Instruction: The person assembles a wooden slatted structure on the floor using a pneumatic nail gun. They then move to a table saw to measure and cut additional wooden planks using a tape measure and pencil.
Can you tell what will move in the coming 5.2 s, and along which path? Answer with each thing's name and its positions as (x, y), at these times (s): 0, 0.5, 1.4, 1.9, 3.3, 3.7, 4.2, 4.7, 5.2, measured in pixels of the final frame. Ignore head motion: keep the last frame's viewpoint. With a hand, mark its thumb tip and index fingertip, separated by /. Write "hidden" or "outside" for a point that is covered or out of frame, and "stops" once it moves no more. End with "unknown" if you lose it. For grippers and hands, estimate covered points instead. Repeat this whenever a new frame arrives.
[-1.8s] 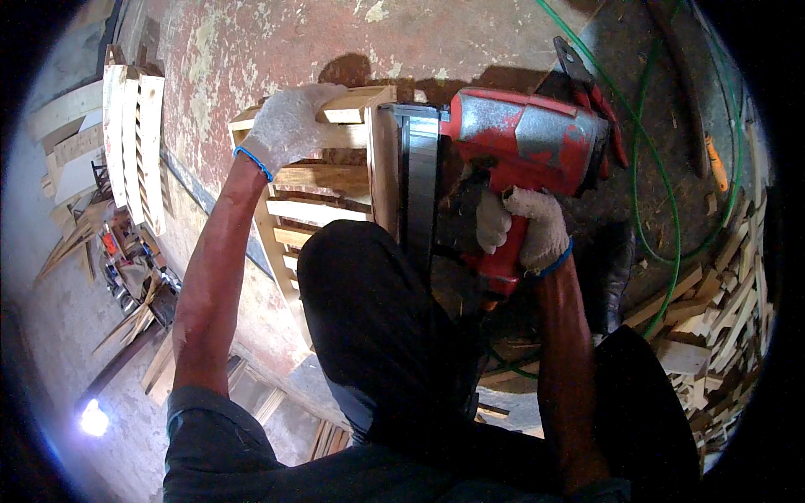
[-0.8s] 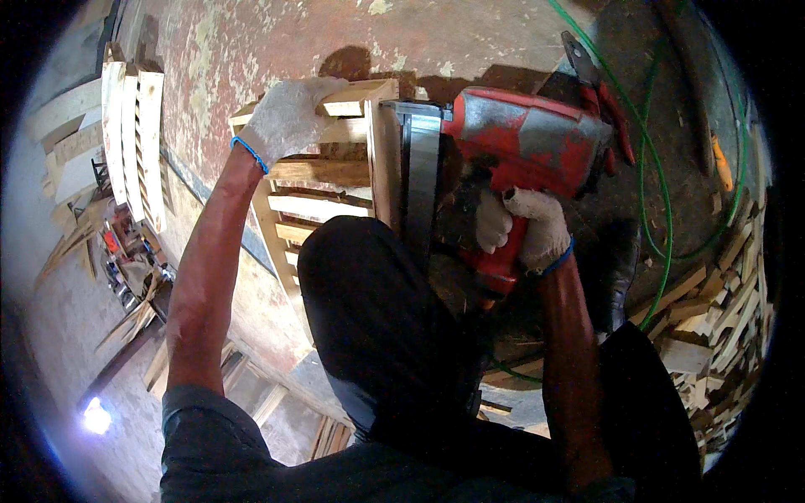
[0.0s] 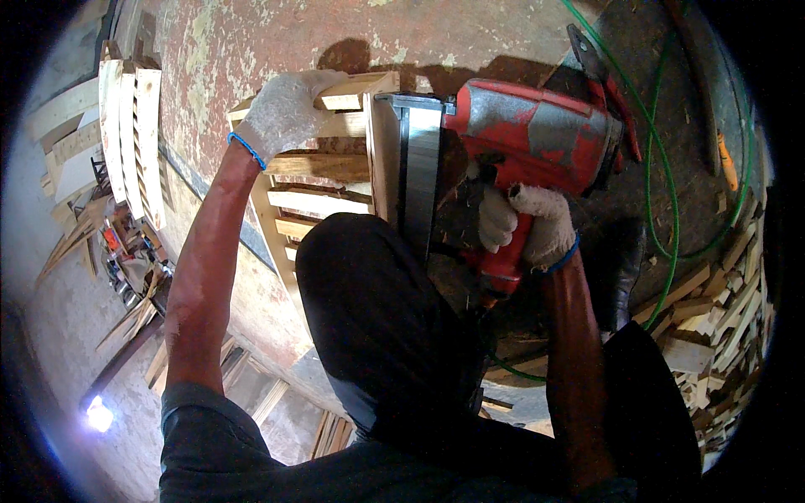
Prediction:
wooden slatted frame: (320, 199) (321, 200) (300, 237) (336, 235) (253, 237) (248, 245) (254, 237) (249, 278) (255, 263)
red pneumatic nail gun: (511, 155) (537, 143) (521, 166) stops
wooden-handled claw hammer: (694, 78) (694, 78) (694, 78) (664, 5) hidden (40, 103) hidden (159, 3) outside
left hand: (331, 114)/(343, 76) (340, 117)/(339, 78) (338, 142)/(306, 99) (409, 279)/(391, 265) (199, 265)/(203, 252) (192, 269)/(204, 258) (197, 264)/(202, 250) (172, 280)/(179, 268) (258, 385)/(260, 367)
right hand: (526, 184)/(496, 198) (540, 160)/(523, 187) (722, 147)/(727, 124) (695, 88)/(700, 75) unknown

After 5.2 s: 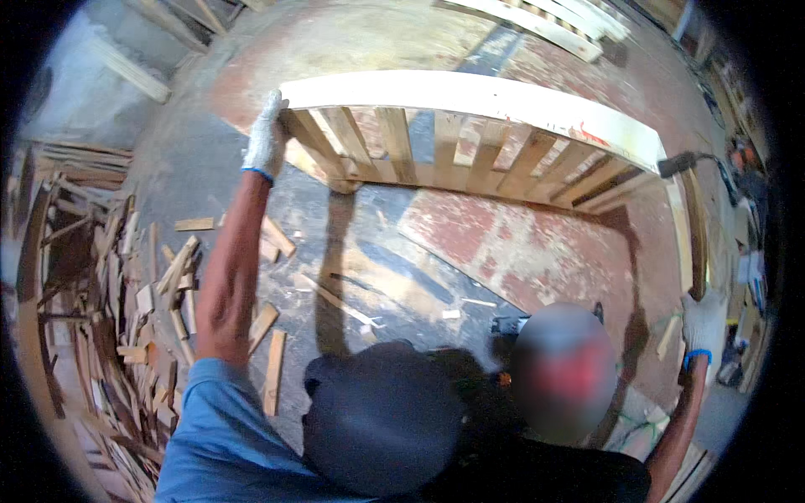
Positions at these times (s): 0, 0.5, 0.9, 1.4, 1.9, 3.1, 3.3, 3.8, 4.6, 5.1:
wooden slatted frame: (472, 141) (621, 197) (620, 195) (626, 199) (630, 202) (599, 225) (592, 231) (570, 218) (564, 225) (570, 237)
wooden-handled claw hammer: (694, 224) (693, 227) (763, 250) (696, 210) (671, 328) (595, 439) stops
left hand: (274, 93)/(288, 96) (541, 193)/(527, 150) (543, 197)/(527, 153) (546, 199)/(532, 153) (535, 177)/(525, 134) (487, 206)/(485, 201) (468, 221)/(468, 212) (448, 149)/(426, 153) (445, 165)/(427, 169) (440, 158)/(423, 159)
right hand: (688, 297)/(695, 290) (683, 304)/(687, 308) (723, 240)/(730, 232) (672, 268)/(684, 250) (633, 377)/(631, 384) (625, 379)/(620, 381) (655, 326)/(654, 334) (652, 294)/(657, 312) (641, 315)/(646, 331) (647, 313)/(650, 317)

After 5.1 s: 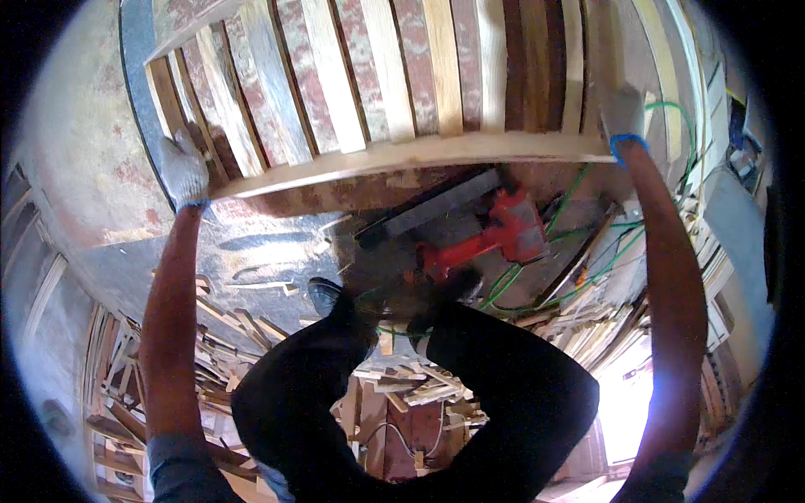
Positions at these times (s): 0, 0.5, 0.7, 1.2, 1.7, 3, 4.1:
wooden slatted frame: (390, 82) (456, 108) stops
left hand: (188, 128)/(184, 137) (212, 230)/(210, 208) (255, 388)/(254, 368) (208, 446)/(205, 424) (261, 482)/(254, 451) (556, 467)/(546, 460) (659, 424)/(665, 422)
right hand: (601, 92)/(609, 95) (559, 233)/(559, 226) (458, 372)/(459, 369) (424, 470)/(414, 465) outside (557, 490)/(553, 489) (553, 494)/(552, 495)

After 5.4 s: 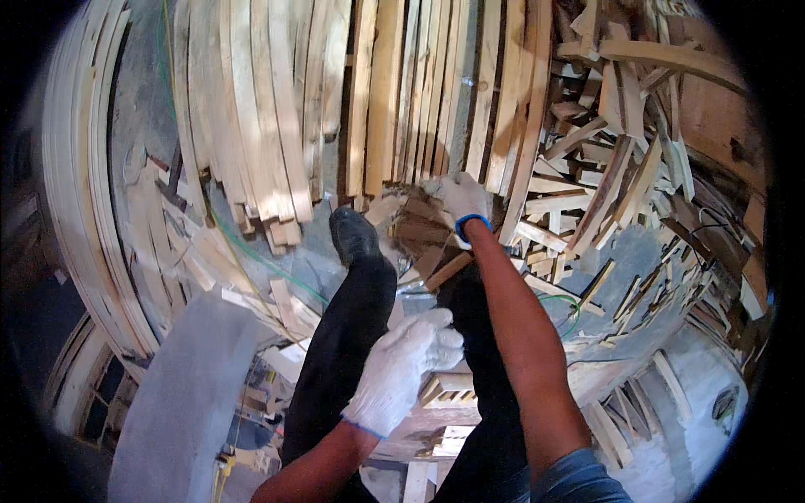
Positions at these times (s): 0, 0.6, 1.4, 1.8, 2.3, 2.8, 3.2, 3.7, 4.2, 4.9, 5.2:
bundle of long wooden planks: (440, 75) (440, 75) outside outside outside outside outside (488, 10) outside (471, 6) (468, 9)
left hand: (426, 322)/(444, 320) (378, 130)/(386, 132) (438, 117)/(430, 119) (443, 105)/(439, 111) (462, 119)/(440, 115) (452, 111)/(453, 115) (445, 114)/(443, 110) (448, 118)/(442, 98) (448, 101)/(444, 93) (438, 104)/(432, 90) (438, 105)/(431, 92)
right hand: (448, 181)/(457, 185) (434, 148)/(459, 147) (424, 139)/(445, 137) (444, 149)/(449, 144) (438, 149)/(439, 143) (465, 133)/(450, 134) (425, 142)/(442, 140) (444, 144)/(460, 150) (448, 145)/(465, 153) (438, 138)/(451, 141) (444, 141)/(448, 143)

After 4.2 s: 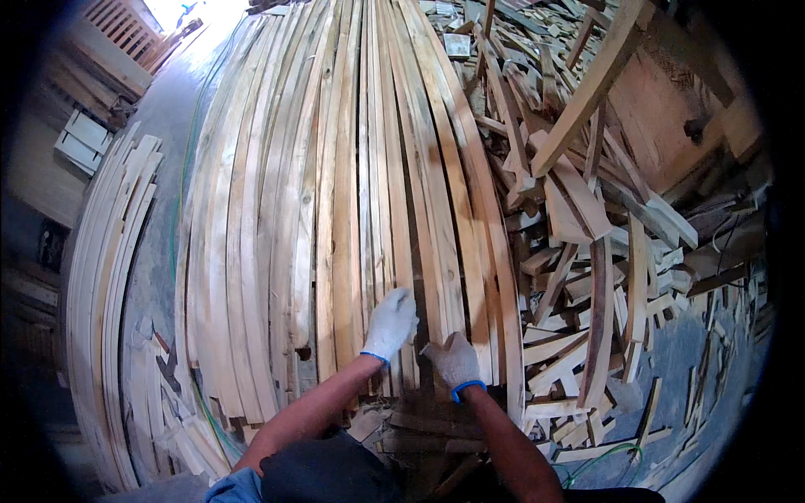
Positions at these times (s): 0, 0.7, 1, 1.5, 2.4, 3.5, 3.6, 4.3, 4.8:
bundle of long wooden planks: (419, 176) (408, 200) (405, 204) (398, 208) (404, 215) (412, 222) (414, 223) hidden hidden
left hand: (410, 301)/(408, 295) (402, 307)/(398, 295) (402, 308)/(397, 297) (404, 305)/(399, 295) (400, 287)/(401, 285) (425, 291)/(415, 294) (418, 272)/(414, 270) unknown
right hand: (424, 348)/(446, 351) (412, 342)/(431, 343) (419, 345)/(428, 347) (422, 347)/(420, 346) (403, 347)/(426, 356) (407, 366)/(438, 360) (412, 385)/(435, 376) outside (248, 386)/(200, 387)

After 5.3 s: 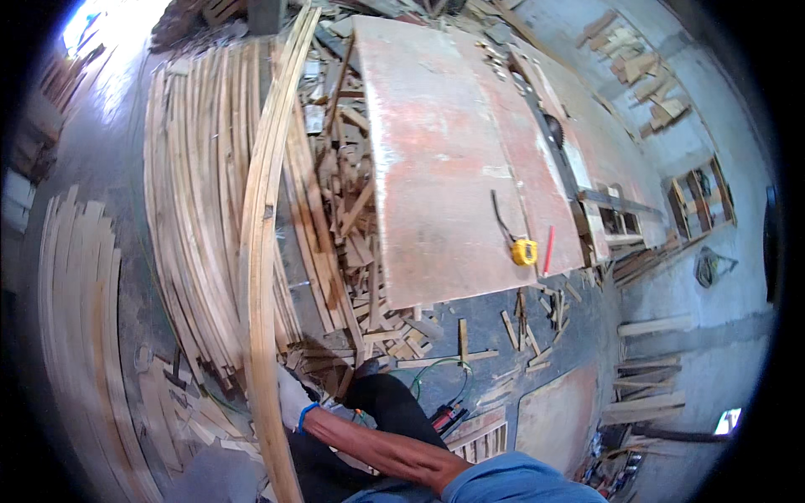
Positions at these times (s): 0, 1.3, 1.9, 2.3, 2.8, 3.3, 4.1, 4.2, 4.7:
bundle of long wooden planks: (262, 233) (410, 190) (370, 180) (383, 141) (383, 141) (383, 141) (383, 141) (424, 182) (431, 211)
yellow tape measure: (523, 251) (523, 251) (523, 251) (523, 251) (515, 247) (531, 246) (555, 246) (558, 246) hidden
left hand: (283, 490)/(262, 484) (148, 336)/(143, 311) (145, 275)/(148, 234) (398, 275)/(402, 233) (507, 252)/(508, 237) (536, 250)/(535, 240) (535, 207)/(539, 175) (529, 192)/(534, 159) (523, 186)/(521, 164)
right hand: (272, 361)/(252, 374) (407, 259)/(379, 256) (434, 441)/(419, 448) (416, 468)/(412, 470) (498, 422)/(497, 425) (558, 328)/(551, 331) (616, 209)/(610, 212) (612, 189)/(610, 190) (578, 158)/(580, 162)

